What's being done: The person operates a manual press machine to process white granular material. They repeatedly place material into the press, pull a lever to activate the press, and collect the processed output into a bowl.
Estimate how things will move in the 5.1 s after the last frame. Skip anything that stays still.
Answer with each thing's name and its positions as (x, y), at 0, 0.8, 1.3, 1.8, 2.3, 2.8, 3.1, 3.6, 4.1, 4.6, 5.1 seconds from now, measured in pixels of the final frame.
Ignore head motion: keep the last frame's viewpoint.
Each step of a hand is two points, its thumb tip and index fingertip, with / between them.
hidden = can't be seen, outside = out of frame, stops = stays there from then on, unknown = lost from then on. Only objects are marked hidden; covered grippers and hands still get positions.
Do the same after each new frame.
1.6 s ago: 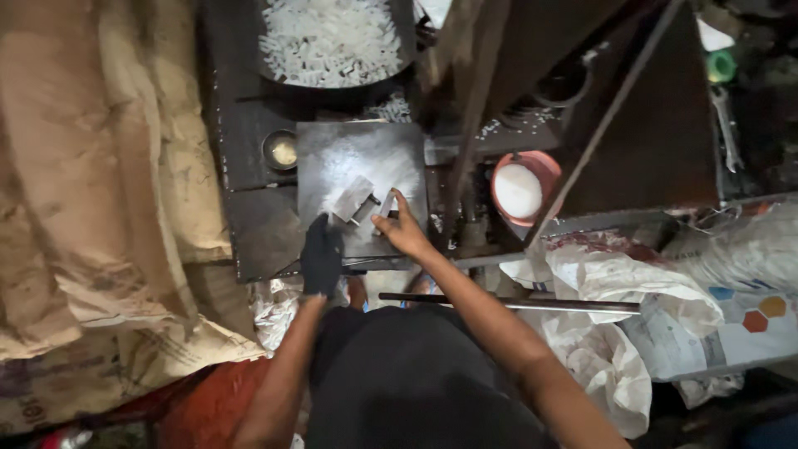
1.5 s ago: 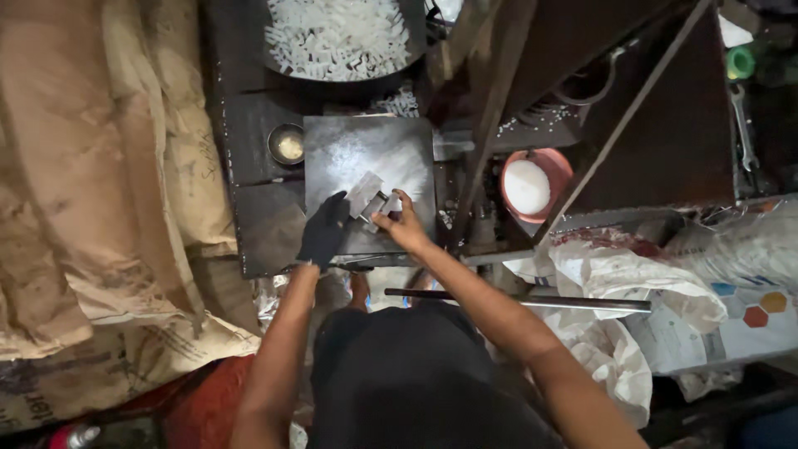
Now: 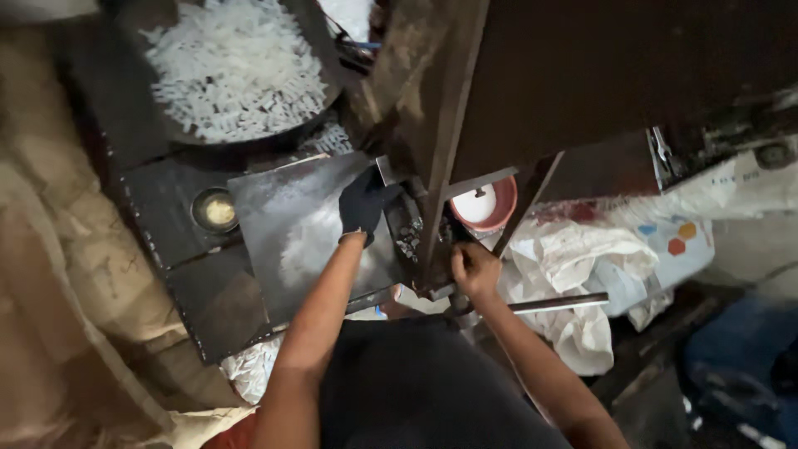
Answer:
steel mold block with pins: (385, 171) (384, 189) stops
steel T-bar clamp handle: (480, 314) (472, 326) (450, 315) (461, 314) (457, 303) (472, 318) stops
dark press control lever: hidden hidden hidden hidden hidden outside outside outside (794, 50) (786, 52) (786, 52)
left hand: (398, 187)/(379, 165) (327, 257)/(331, 251) (372, 339)/(367, 323) (367, 353)/(357, 340) (398, 352)/(382, 350) (432, 255)/(423, 242) (421, 250)/(424, 249) (425, 252)/(431, 253) (428, 252)/(432, 259) stops
right hand: (456, 251)/(458, 247) (501, 320)/(505, 308) (480, 283)/(458, 293) (584, 249)/(576, 255) (546, 237)/(541, 247) (585, 227)/(582, 224) outside outside outside outside/(795, 51) outside/(797, 42)

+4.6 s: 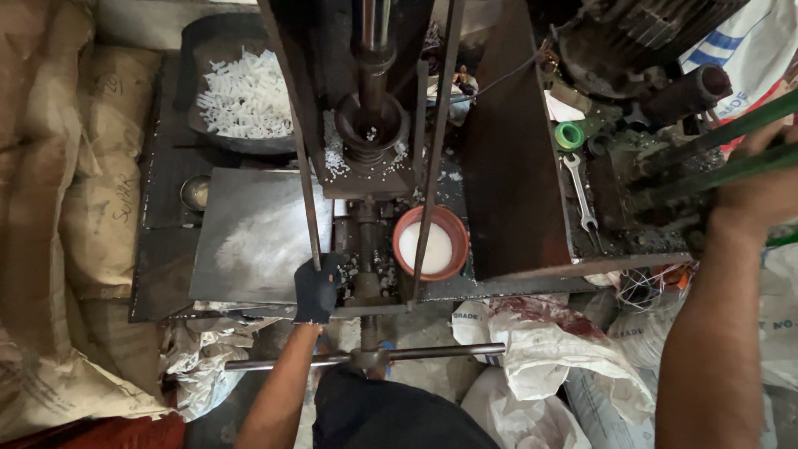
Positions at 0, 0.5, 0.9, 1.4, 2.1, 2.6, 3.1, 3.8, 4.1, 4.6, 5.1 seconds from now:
steel T-bar clamp handle: (369, 358) (369, 358) (369, 358) (369, 358) (369, 358) (369, 358) (379, 347) (371, 337) (368, 334) (374, 336) (375, 334)
dark press control lever: (767, 165) (767, 165) (767, 168) (793, 170) (768, 192) (765, 220) hidden hidden hidden hidden hidden
left hand: (335, 255)/(344, 263) (337, 255)/(343, 261) (337, 254)/(344, 260) (344, 254)/(350, 257) (331, 242)/(337, 254) (314, 338)/(314, 318) (286, 358)/(275, 352) (296, 348)/(295, 338) (303, 326)/(307, 321) (281, 252)/(287, 255) (358, 191)/(354, 177)
right hand: (775, 138)/(761, 158) (776, 135)/(764, 150) (779, 132)/(764, 136) (787, 129)/(779, 157) (751, 188)/(757, 196) (772, 212)/(764, 230) (557, 306)/(571, 304) (461, 342)/(456, 354) (225, 358)/(225, 347) (269, 299)/(270, 300) (400, 190)/(397, 186)

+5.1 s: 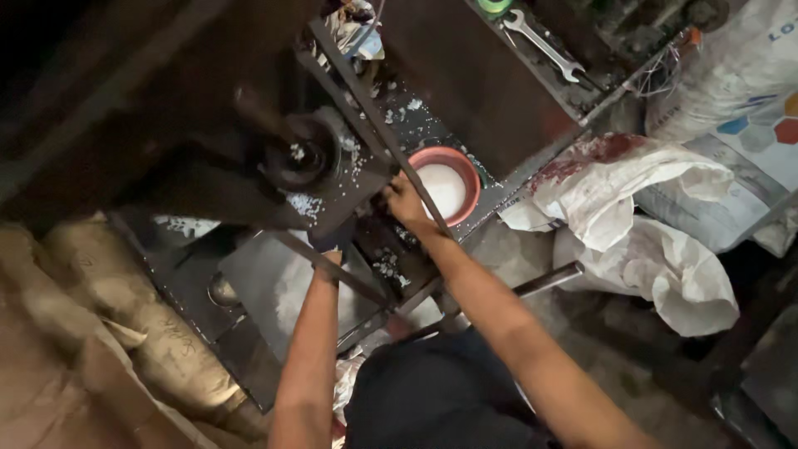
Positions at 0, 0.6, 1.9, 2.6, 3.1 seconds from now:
steel mold block with pins: hidden (310, 231) (290, 299) stops
flat steel mold half: hidden (317, 241) (311, 311) hidden hidden
left hand: (348, 214)/(335, 204) (317, 251)/(290, 237) (323, 323)/(302, 304) (346, 224)/(340, 222) (310, 329)/(264, 292)
right hand: (383, 187)/(378, 184) (392, 196)/(388, 190) (320, 343)/(318, 308) (403, 266)/(405, 258) (395, 265)/(397, 256)

